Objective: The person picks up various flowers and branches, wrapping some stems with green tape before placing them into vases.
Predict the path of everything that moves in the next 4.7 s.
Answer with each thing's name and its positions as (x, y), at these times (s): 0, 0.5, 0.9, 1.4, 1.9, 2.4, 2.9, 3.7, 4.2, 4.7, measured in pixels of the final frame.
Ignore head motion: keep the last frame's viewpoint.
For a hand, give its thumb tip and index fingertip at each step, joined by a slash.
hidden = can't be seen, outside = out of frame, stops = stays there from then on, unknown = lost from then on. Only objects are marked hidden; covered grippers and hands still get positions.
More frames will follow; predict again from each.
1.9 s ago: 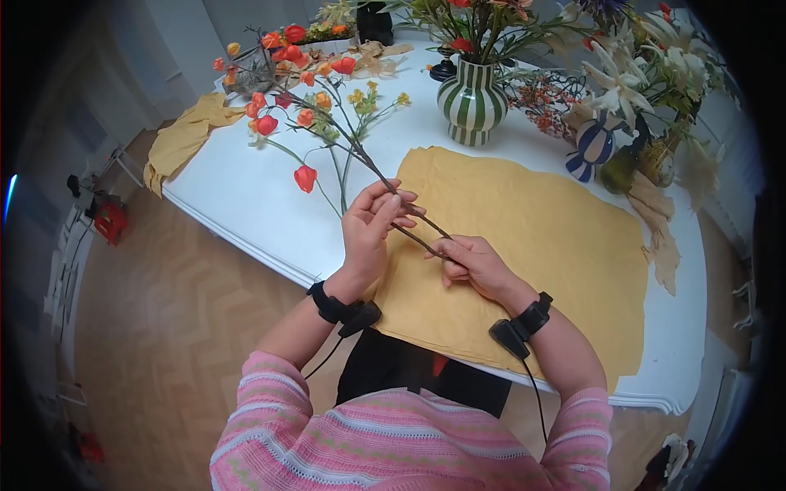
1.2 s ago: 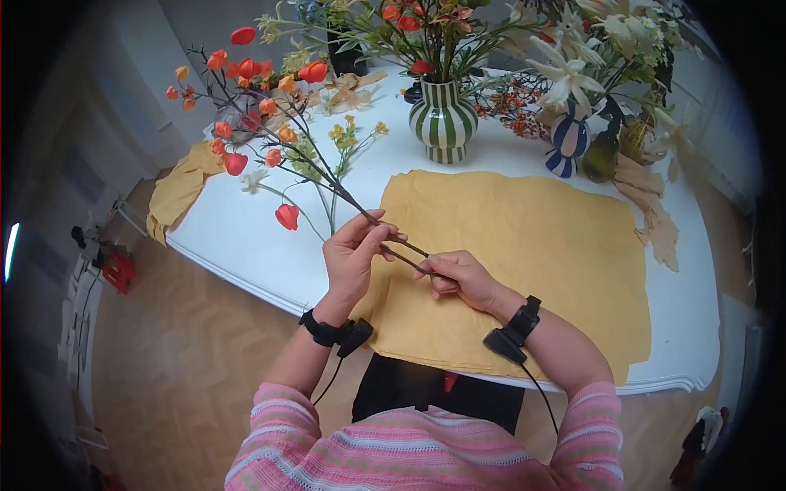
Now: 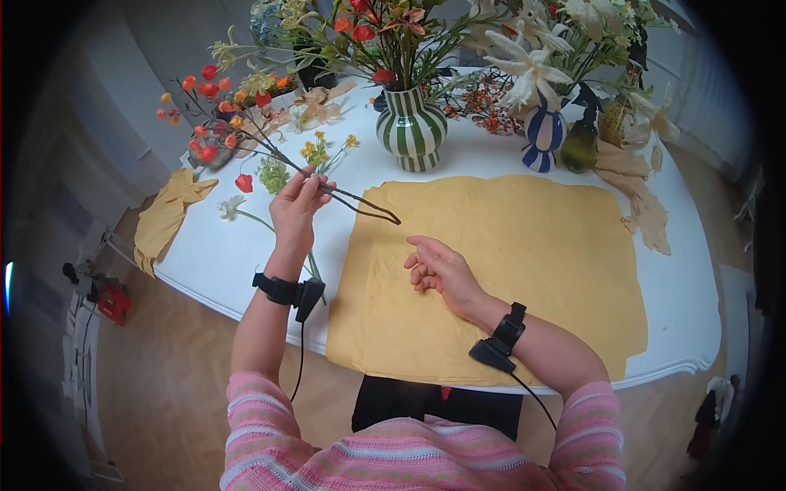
orange lantern flower branch: (268, 147) (260, 123) (254, 66) (254, 37) hidden hidden hidden hidden hidden hidden
left hand: (313, 178)/(314, 168) (298, 134)/(298, 131) (302, 71)/(302, 68) (319, 52)/(319, 48) (322, 65)/(329, 51) (322, 57)/(314, 50) unknown
right hand: (422, 249)/(409, 245) (417, 255)/(403, 256) (416, 258)/(402, 258) (415, 257)/(401, 258) (412, 261)/(400, 260) stops

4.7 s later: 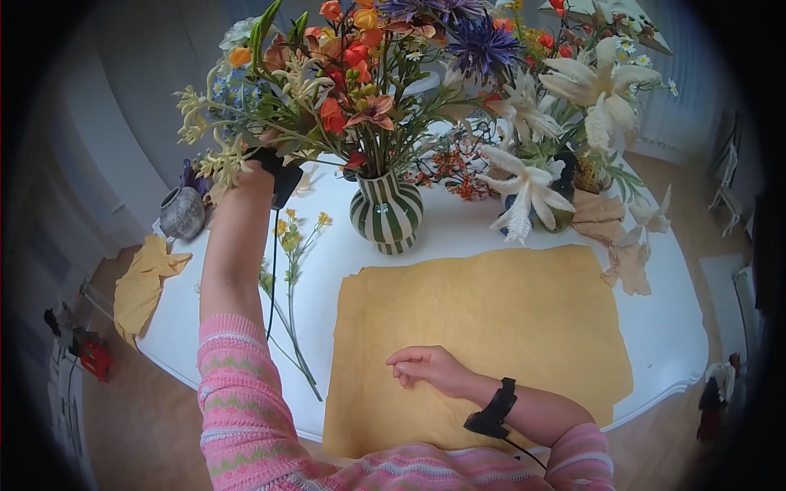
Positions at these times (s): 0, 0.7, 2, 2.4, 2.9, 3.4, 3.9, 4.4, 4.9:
yellow flower stem: (291, 290) (291, 290) (288, 310) (289, 299) (317, 290) (348, 284) (343, 284) (348, 285) (353, 281)
right hand: (402, 367)/(390, 365) (401, 369)/(390, 367) (395, 368)/(385, 365) (396, 369)/(385, 366) (396, 367)/(385, 368) (405, 353)/(398, 367) (404, 354)/(396, 371) (406, 350)/(401, 363) (409, 347)/(406, 366)

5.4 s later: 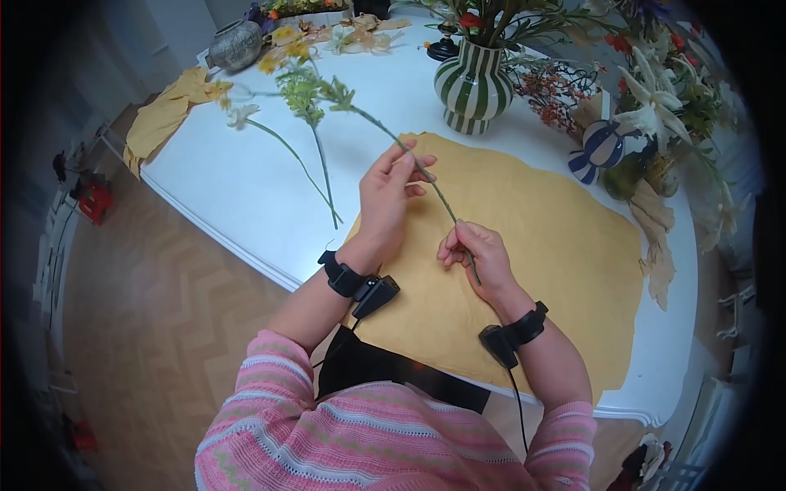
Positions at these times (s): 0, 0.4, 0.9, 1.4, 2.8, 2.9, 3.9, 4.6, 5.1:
yellow flower stem: (387, 130) (350, 126) outside outside outside outside outside outside hidden
left hand: (413, 157)/(418, 146) (361, 132)/(373, 124) outside outside (500, 3)/(489, 1) (495, 4)/(488, 5) (482, 8)/(473, 18) (451, 72)/(446, 53) (299, 172)/(285, 172)
right hand: (462, 222)/(450, 246) (464, 222)/(450, 246) (485, 215)/(463, 216) (466, 221)/(449, 228) (459, 230)/(447, 234) (459, 230)/(447, 233) (459, 231)/(448, 236) (457, 232)/(446, 237) (455, 228)/(442, 232)

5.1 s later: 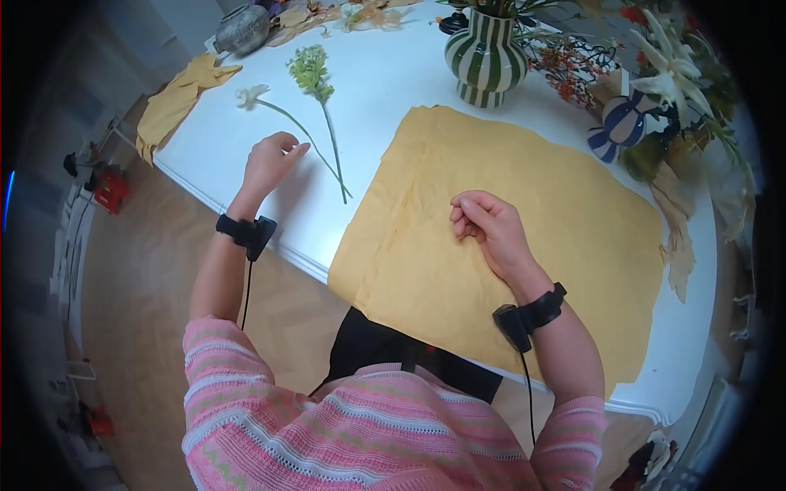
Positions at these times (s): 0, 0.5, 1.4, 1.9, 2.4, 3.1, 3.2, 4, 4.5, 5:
leafy green flower cluster stem: (327, 117) (324, 117) (345, 113) (347, 117) (388, 122) (435, 144) stops
single white flower stem: (305, 131) (305, 131) (305, 131) (305, 131) (393, 98) (422, 115) stops
left hand: (306, 147)/(293, 148) (339, 157)/(324, 162) (356, 146)/(350, 141) (346, 155)/(339, 161) (383, 138)/(381, 148) (443, 183)/(434, 191) (443, 184)/(434, 192) (447, 186)/(437, 195) (450, 188)/(442, 196) (442, 171)/(446, 181)
right hand: (466, 201)/(454, 205) (465, 202)/(453, 204) (462, 205)/(452, 209) (463, 206)/(452, 210) (462, 206)/(451, 210) (460, 208)/(449, 210) (460, 208)/(449, 210) (460, 207)/(449, 212) (460, 206)/(452, 216) (458, 212)/(455, 224)

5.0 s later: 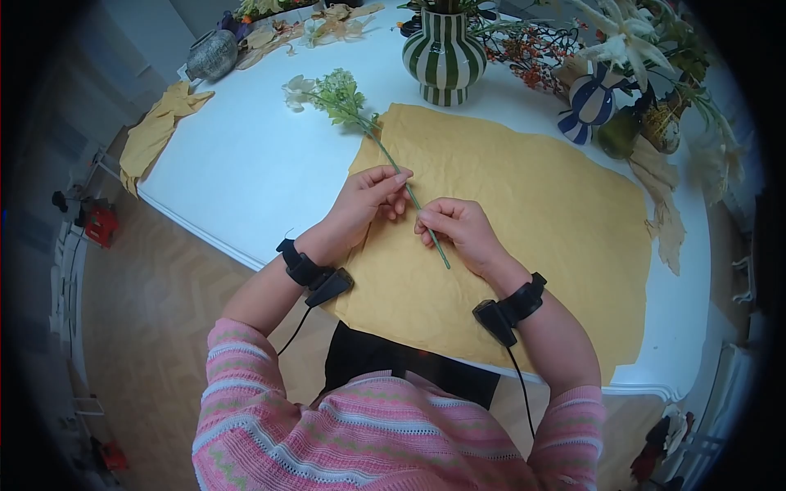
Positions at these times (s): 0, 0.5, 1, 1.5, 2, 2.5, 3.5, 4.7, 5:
leafy green flower cluster stem: (387, 153) (386, 156) (387, 158) (388, 160) (387, 160) (372, 146) (348, 134) (368, 139) (367, 138)
single white flower stem: (368, 126) (367, 127) (368, 128) (370, 128) (368, 129) (351, 113) (322, 114) (336, 160) (336, 160)
left hand: (403, 175)/(409, 184) (395, 172)/(406, 178) (397, 173)/(409, 179) (392, 169)/(403, 174) (391, 167)/(400, 173) (381, 158)/(393, 160) (361, 148)/(374, 145) (380, 160)/(392, 162) (381, 159)/(394, 163)

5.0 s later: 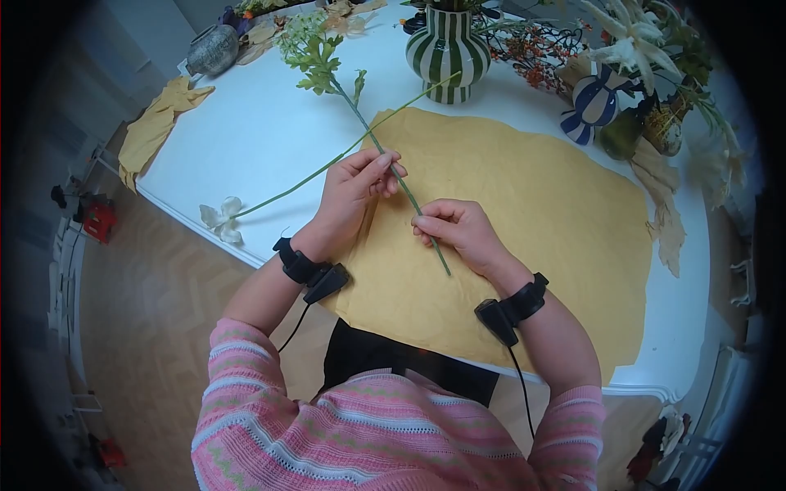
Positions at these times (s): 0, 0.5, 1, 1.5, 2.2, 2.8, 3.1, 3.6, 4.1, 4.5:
leafy green flower cluster stem: (371, 135) (379, 134) (389, 133) (408, 141) (409, 139) (404, 139) (390, 144) (376, 138) (380, 139) (380, 150)
single white flower stem: (343, 152) (343, 152) (343, 152) (343, 152) (327, 144) (356, 158) (364, 172) stops
left hand: (385, 157)/(398, 160) (393, 161)/(406, 163) (399, 154)/(413, 159) (386, 139)/(392, 134) (357, 126)/(352, 157) (367, 155)/(357, 157) (375, 127)/(381, 127) (361, 117)/(368, 113) (359, 117)/(375, 118) (353, 116)/(363, 118)

